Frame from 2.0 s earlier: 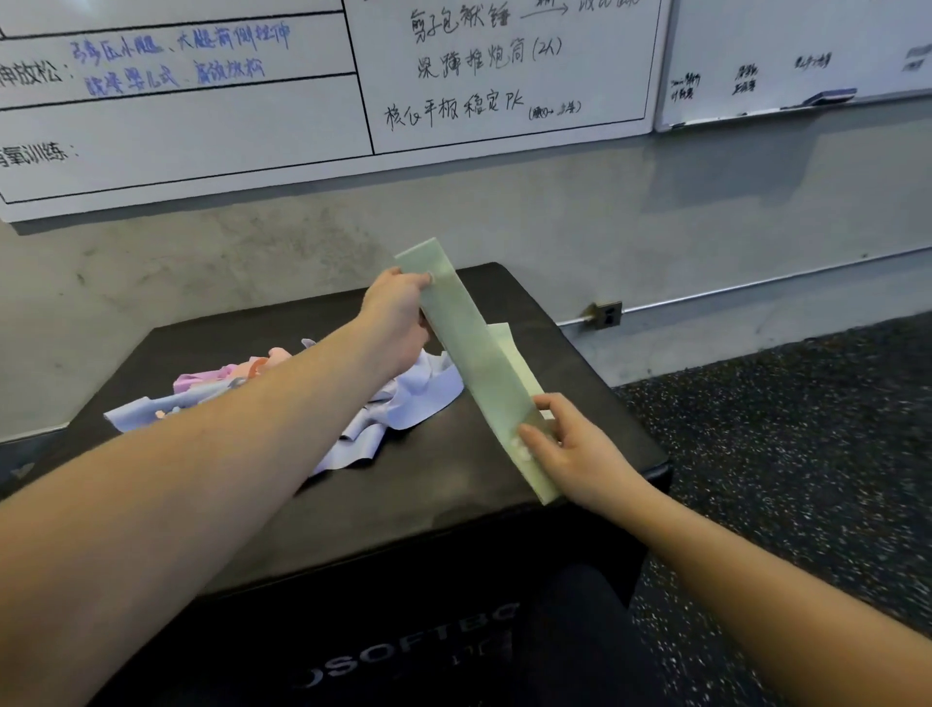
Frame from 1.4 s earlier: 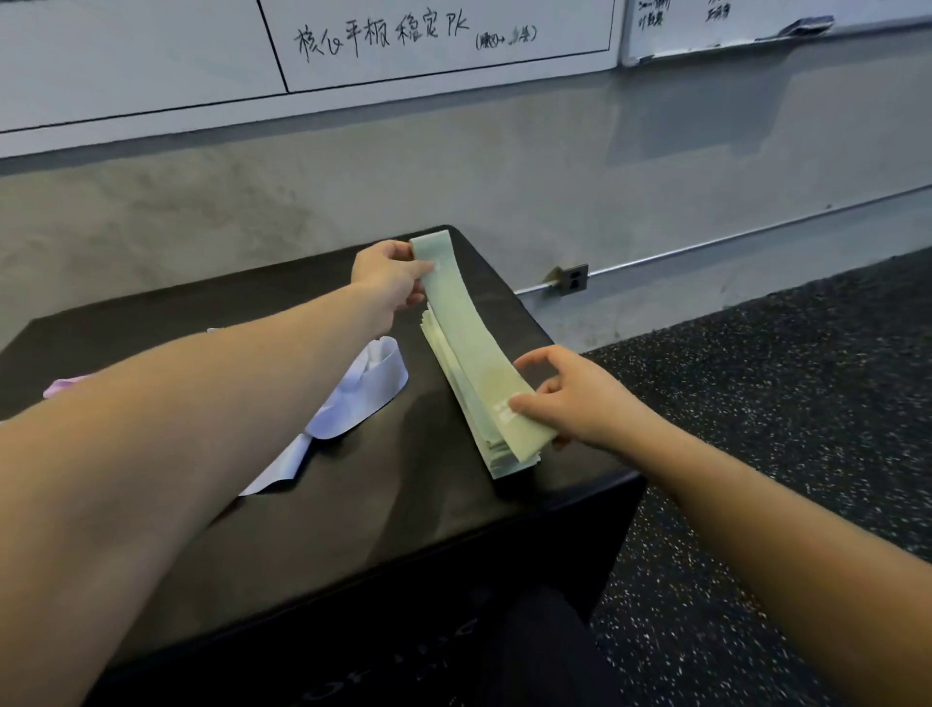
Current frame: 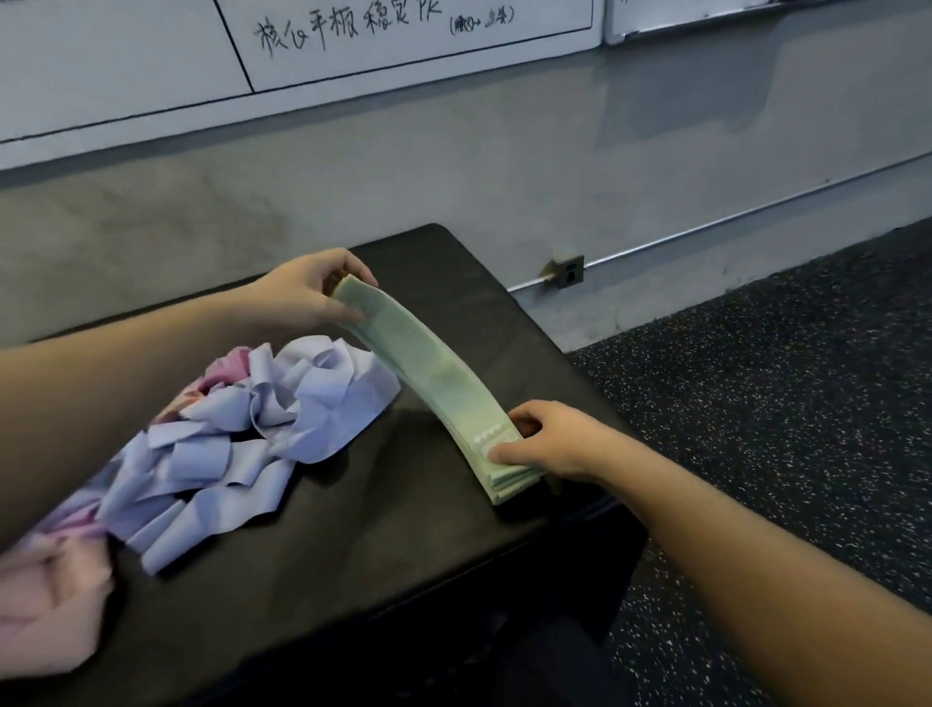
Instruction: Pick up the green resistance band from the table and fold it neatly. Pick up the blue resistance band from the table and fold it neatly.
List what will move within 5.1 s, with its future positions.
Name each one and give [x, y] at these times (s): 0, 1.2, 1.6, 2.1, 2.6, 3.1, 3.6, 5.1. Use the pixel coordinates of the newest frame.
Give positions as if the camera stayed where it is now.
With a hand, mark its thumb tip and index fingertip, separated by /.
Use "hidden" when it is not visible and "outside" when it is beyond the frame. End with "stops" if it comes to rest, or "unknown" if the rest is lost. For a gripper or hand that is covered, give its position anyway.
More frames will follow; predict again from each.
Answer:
stack of green resistance bands: [433, 385] [291, 565] [306, 548] [305, 531] [375, 406] [433, 304] [432, 299] [418, 302]
left hand: [373, 327]/[376, 294] [198, 603]/[225, 526] [209, 587]/[220, 520] [193, 552]/[188, 492] [263, 336]/[254, 292] [380, 237]/[403, 218] [396, 265]/[412, 242] [235, 477]/[253, 453]
right hand: [488, 455]/[502, 423] [458, 507]/[432, 453] [461, 490]/[445, 447] [483, 489]/[434, 458] [503, 458]/[505, 402] [477, 360]/[468, 344] [454, 321]/[455, 316] [361, 467]/[343, 442]

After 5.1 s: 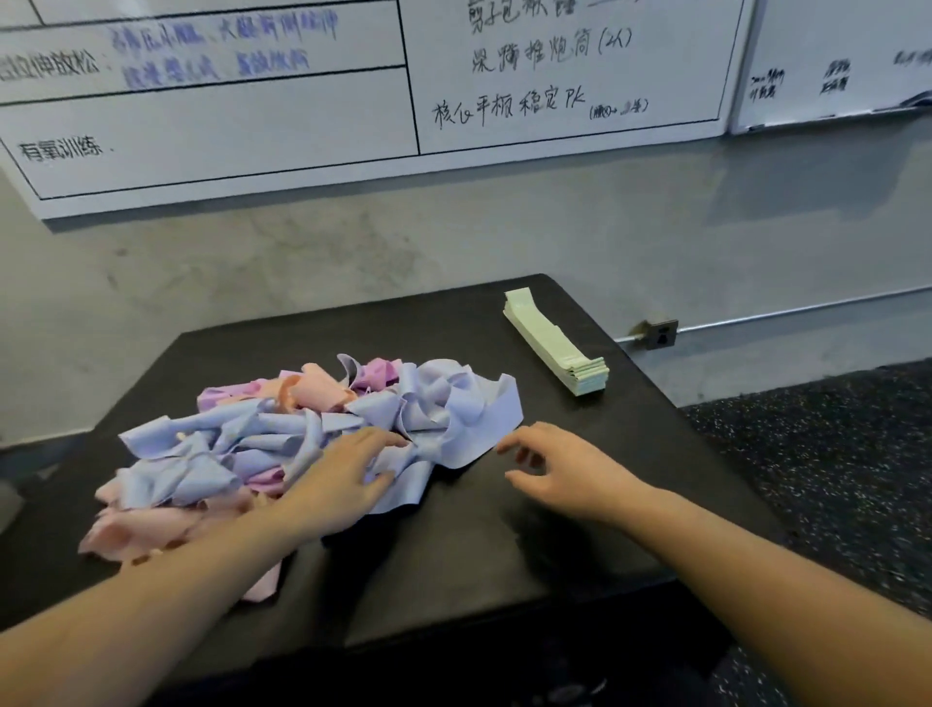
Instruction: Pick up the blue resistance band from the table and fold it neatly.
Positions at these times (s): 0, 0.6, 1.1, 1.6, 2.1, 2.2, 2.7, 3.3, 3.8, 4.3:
blue resistance band: [478, 415] [482, 415] [536, 440] [536, 470] [518, 510] [519, 538] [522, 583] [497, 676] [508, 676] [485, 689]
left hand: [396, 467]/[409, 450] [431, 453]/[433, 427] [431, 463]/[433, 457] [476, 448]/[471, 419] [519, 526]/[508, 443] [517, 533]/[502, 443] [450, 499]/[442, 524] [434, 601]/[468, 643] [451, 657]/[503, 577] [463, 532]/[493, 518]
right hand: [509, 477]/[494, 453] [481, 457]/[483, 454] [573, 441]/[559, 416] [542, 478]/[542, 438] [519, 461]/[512, 451] [518, 469]/[517, 462] [543, 508]/[518, 456] [544, 571]/[527, 637] [568, 568]/[557, 587] [574, 627]/[531, 575]

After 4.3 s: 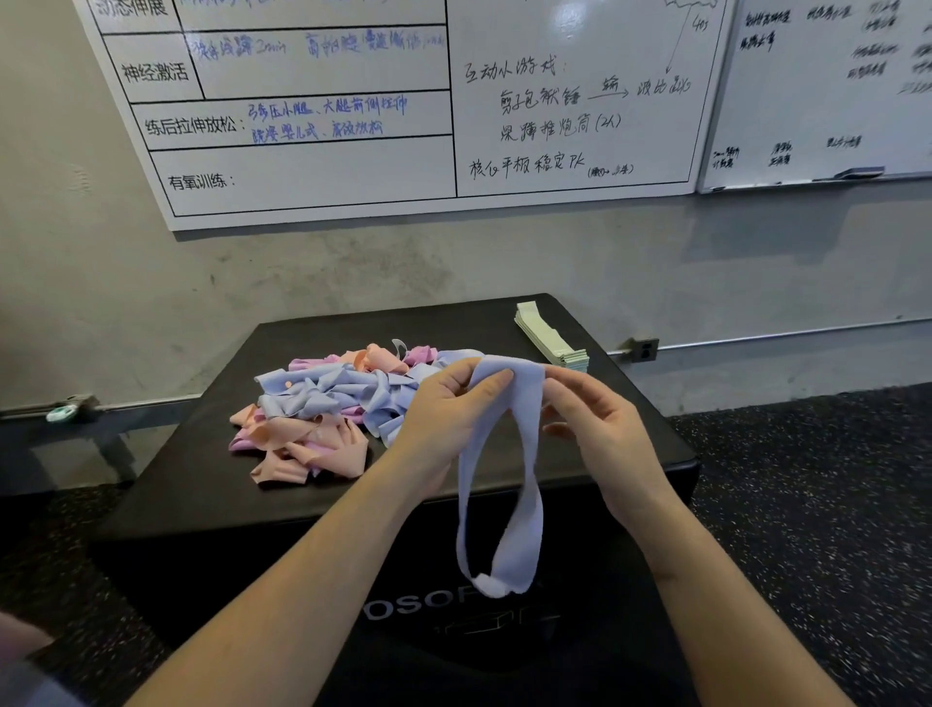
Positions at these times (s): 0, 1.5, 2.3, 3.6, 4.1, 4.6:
blue resistance band: [504, 466] [505, 404] [509, 398] [549, 405] [555, 404] [553, 427]
left hand: [503, 367]/[514, 368] [479, 315]/[481, 329] [462, 327]/[467, 341] [522, 355]/[520, 356] [513, 356]/[511, 356] [459, 401]/[459, 393]
right hand: [542, 387]/[529, 374] [538, 477]/[539, 481] [567, 450]/[569, 469] [573, 446]/[571, 446] [567, 454]/[565, 449] [516, 406]/[506, 386]

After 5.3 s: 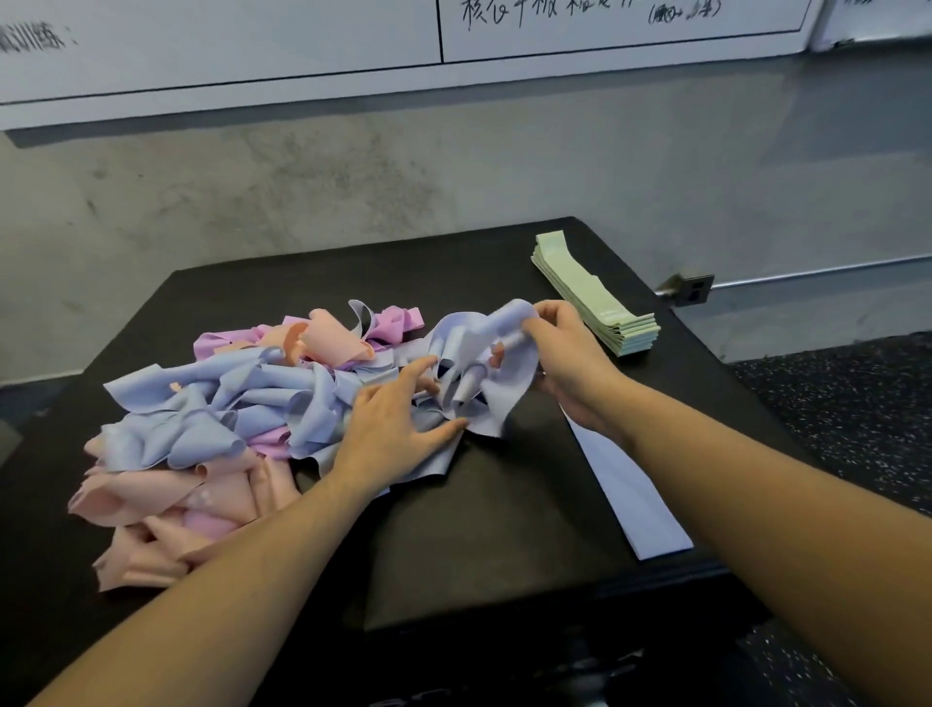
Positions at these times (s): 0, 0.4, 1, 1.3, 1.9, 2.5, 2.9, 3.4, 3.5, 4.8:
blue resistance band: [495, 364] [512, 378] [599, 470] [577, 551] outside outside outside [544, 523] [556, 532] [595, 417]
left hand: [465, 418]/[438, 361] [465, 385]/[450, 373] [475, 365]/[483, 359] [432, 399]/[471, 377] [405, 561]/[401, 450] [412, 598]/[481, 556] [489, 539]/[555, 494] [436, 314]/[468, 299] [435, 309]/[467, 284] [549, 323]/[546, 313]
right hand: [523, 327]/[518, 323] [502, 334]/[494, 332] [581, 299]/[560, 308] [686, 318]/[676, 323] [622, 582]/[624, 539] [622, 613]/[661, 642] [628, 620]/[681, 526] [557, 673]/[554, 603] [577, 658]/[584, 601] [656, 539]/[654, 528]

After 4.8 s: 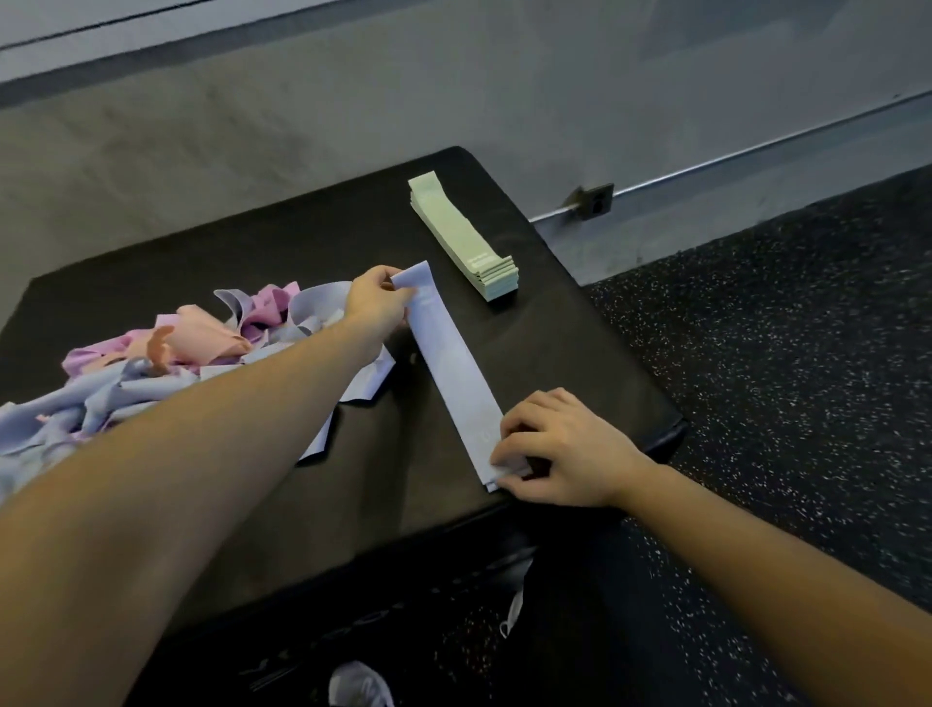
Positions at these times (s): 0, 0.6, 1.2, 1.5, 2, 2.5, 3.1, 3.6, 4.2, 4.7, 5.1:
blue resistance band: [453, 373] [467, 378] [463, 503] stops
blue resistance band: hidden hidden hidden [356, 351] [356, 351] [337, 338] [357, 379] [359, 432] [360, 464] [371, 577] [364, 598]
left hand: [409, 285]/[406, 275] [405, 305]/[412, 289] [378, 316]/[393, 313] [304, 393]/[309, 366] [256, 440]/[263, 410] [257, 434]/[261, 403] [266, 431]/[268, 398] [314, 411]/[287, 358] [274, 472]/[281, 418] [272, 533]/[273, 503] [324, 610]/[202, 539]
right hand: [500, 473]/[502, 463] [497, 474]/[504, 471] [499, 441]/[497, 427] [486, 406]/[479, 399] [352, 403]/[330, 388] [321, 362]/[328, 351] [355, 371]/[354, 365] [327, 391]/[299, 372] [367, 452]/[326, 463] [300, 492]/[304, 473] [244, 506]/[261, 489]

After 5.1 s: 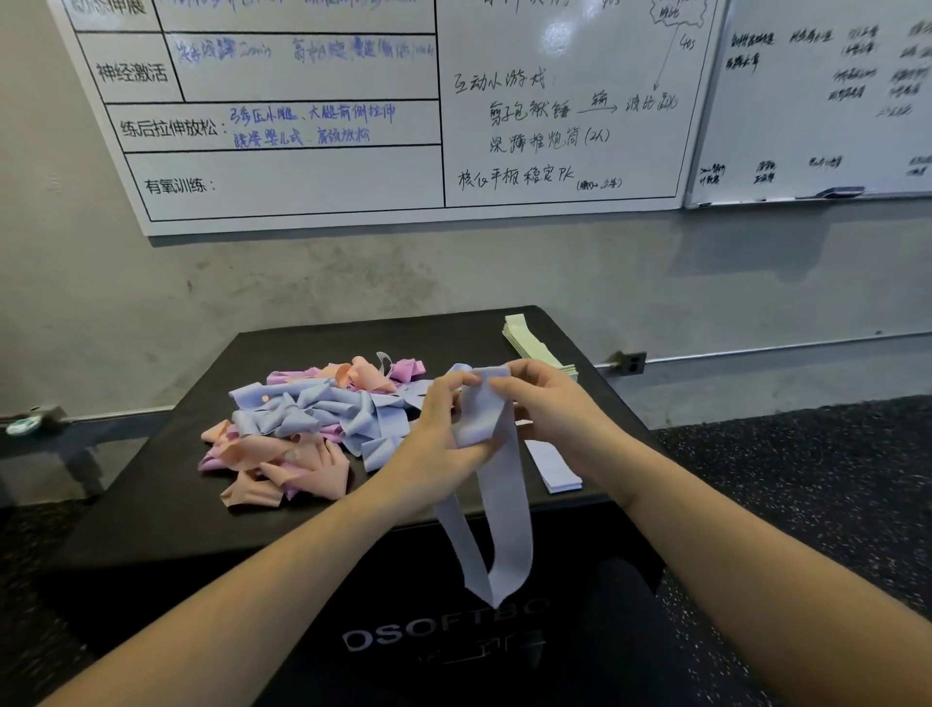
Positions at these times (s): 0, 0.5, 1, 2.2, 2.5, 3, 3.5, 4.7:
blue resistance band: [495, 481] [483, 447] [487, 433] [515, 397] [528, 407] [532, 425] [536, 435] [510, 407]
left hand: [506, 434]/[480, 379] [491, 404]/[497, 410] [478, 379]/[487, 365] [478, 344]/[480, 340] [493, 359]/[484, 349] [502, 377]/[500, 367] [498, 382]/[498, 369] [385, 436]/[377, 427]
right hand: [490, 378]/[488, 382] [504, 347]/[498, 346] [485, 363]/[487, 352] [577, 469]/[566, 462] [582, 488]/[566, 468] [561, 485]/[554, 478] [565, 467]/[562, 464] [429, 423]/[415, 413]

